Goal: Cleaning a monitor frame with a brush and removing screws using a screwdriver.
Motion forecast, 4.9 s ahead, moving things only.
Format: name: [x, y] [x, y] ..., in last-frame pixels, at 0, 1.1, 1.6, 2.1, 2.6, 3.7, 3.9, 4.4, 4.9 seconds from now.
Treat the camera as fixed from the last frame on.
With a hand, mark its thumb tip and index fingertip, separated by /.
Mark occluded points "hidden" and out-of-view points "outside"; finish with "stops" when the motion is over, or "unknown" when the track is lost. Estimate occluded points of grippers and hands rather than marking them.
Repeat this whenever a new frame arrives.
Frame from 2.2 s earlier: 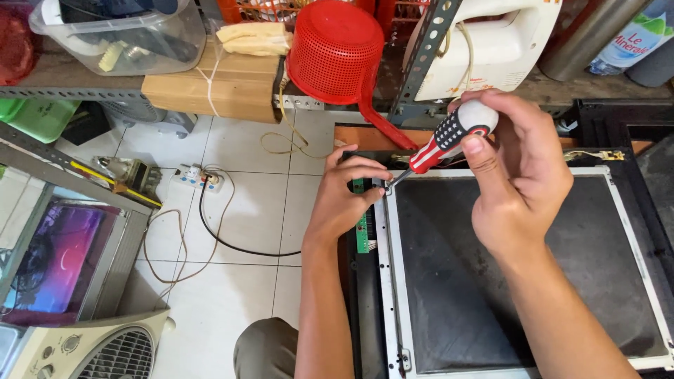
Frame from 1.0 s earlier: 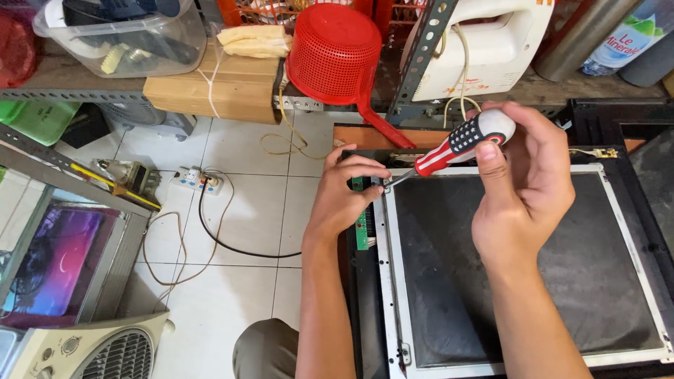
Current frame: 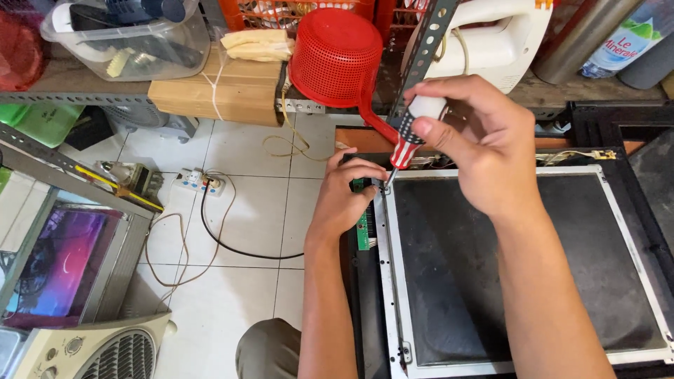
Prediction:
right hand: [413, 125]/[419, 93] [407, 121]/[424, 89] [422, 113]/[425, 91] [414, 115]/[435, 88] [432, 109]/[435, 87] [425, 110]/[441, 88] [416, 116]/[437, 94] [432, 113]/[444, 84] [419, 121]/[449, 80]

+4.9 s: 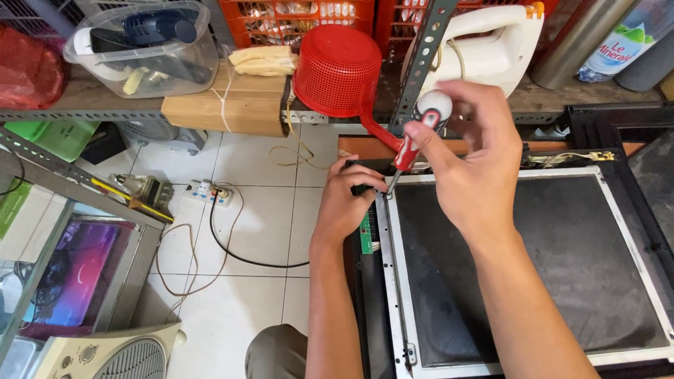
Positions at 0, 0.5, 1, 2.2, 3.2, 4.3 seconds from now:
red and white flag-pattern screwdriver: [415, 140] [428, 153] [418, 139] [426, 154] [467, 134] [448, 144]
left hand: [367, 193]/[388, 191] [367, 195]/[388, 191] [366, 194]/[388, 191] [369, 193]/[387, 192] [383, 196]/[387, 193] [384, 196]/[388, 190]
right hand: [413, 127]/[438, 89] [421, 129]/[430, 108] [417, 142]/[420, 90] [408, 131]/[444, 119] [477, 113]/[497, 79] [452, 126]/[472, 97]

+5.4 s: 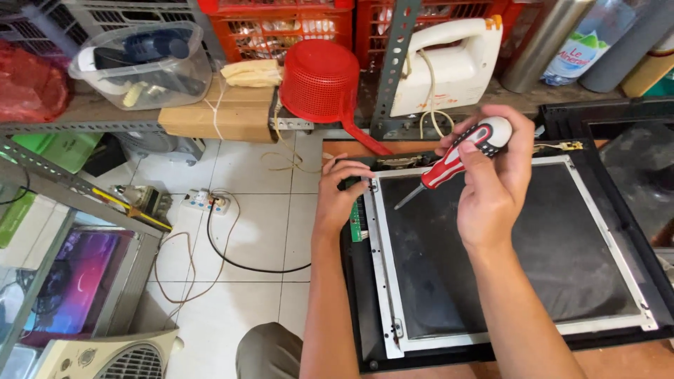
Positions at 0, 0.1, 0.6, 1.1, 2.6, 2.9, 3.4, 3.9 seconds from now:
red and white flag-pattern screwdriver: [456, 159] [461, 161] [414, 146] [413, 163] [407, 147] [398, 144] [404, 141] [404, 145]
left hand: [367, 187]/[373, 178] [358, 181]/[369, 173] [347, 148]/[355, 146] [360, 153]/[369, 155] [371, 170]/[374, 169] [369, 169]/[374, 166] stops
right hand: [468, 146]/[485, 114] [471, 146]/[490, 115] [418, 136]/[443, 110] [411, 173]/[430, 146] [400, 157]/[413, 122] [397, 150]/[406, 111] [419, 137]/[420, 117] [406, 145]/[424, 124]

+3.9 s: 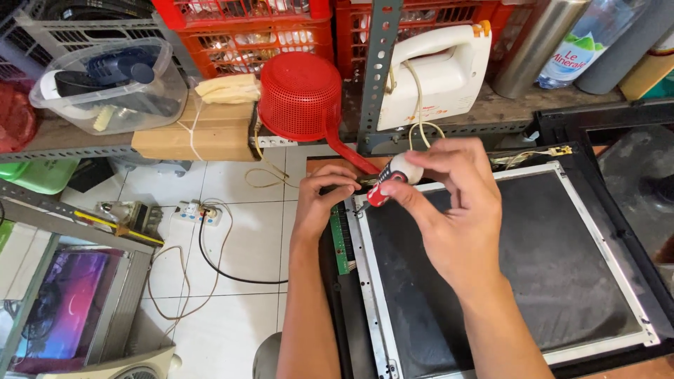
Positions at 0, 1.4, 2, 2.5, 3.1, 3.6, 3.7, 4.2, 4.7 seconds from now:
red and white flag-pattern screwdriver: [388, 183] [384, 177] [391, 176] [384, 178] [388, 174] [381, 176] [385, 172] [385, 174] [404, 165]
left hand: [355, 187]/[361, 186] [329, 171]/[335, 171] [330, 171]/[337, 170] [331, 171]/[338, 170] [354, 205]/[358, 186] stops
right hand: [390, 183]/[408, 160] [393, 182]/[414, 155] [409, 174]/[422, 150] [388, 186]/[408, 158] [403, 178]/[414, 143] [387, 181]/[406, 144] [401, 177]/[410, 143] [395, 180]/[406, 140] [421, 169]/[443, 125]

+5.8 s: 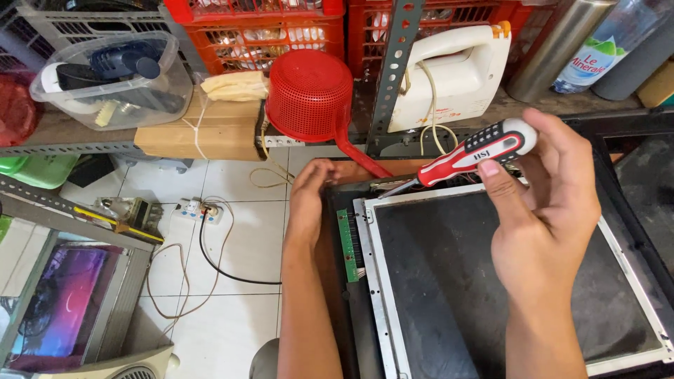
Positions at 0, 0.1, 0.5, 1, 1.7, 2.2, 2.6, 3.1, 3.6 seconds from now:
red and white flag-pattern screwdriver: [463, 159] [469, 158] [481, 209] [413, 225] [542, 288] stops
left hand: [326, 164]/[336, 172] [312, 162]/[323, 172] [313, 159]/[326, 175] [332, 160]/[335, 157] [347, 169]/[347, 151] [349, 175]/[352, 147] [349, 172]/[360, 154] [366, 180]/[371, 174] [366, 183]/[364, 199]
right hand: [484, 164]/[529, 120] [489, 162]/[534, 119] [508, 169]/[502, 132] [397, 216]/[401, 195] [375, 196]/[380, 165] [361, 178]/[354, 171] [469, 168]/[458, 169] [450, 210]/[446, 207] [588, 260]/[580, 251]

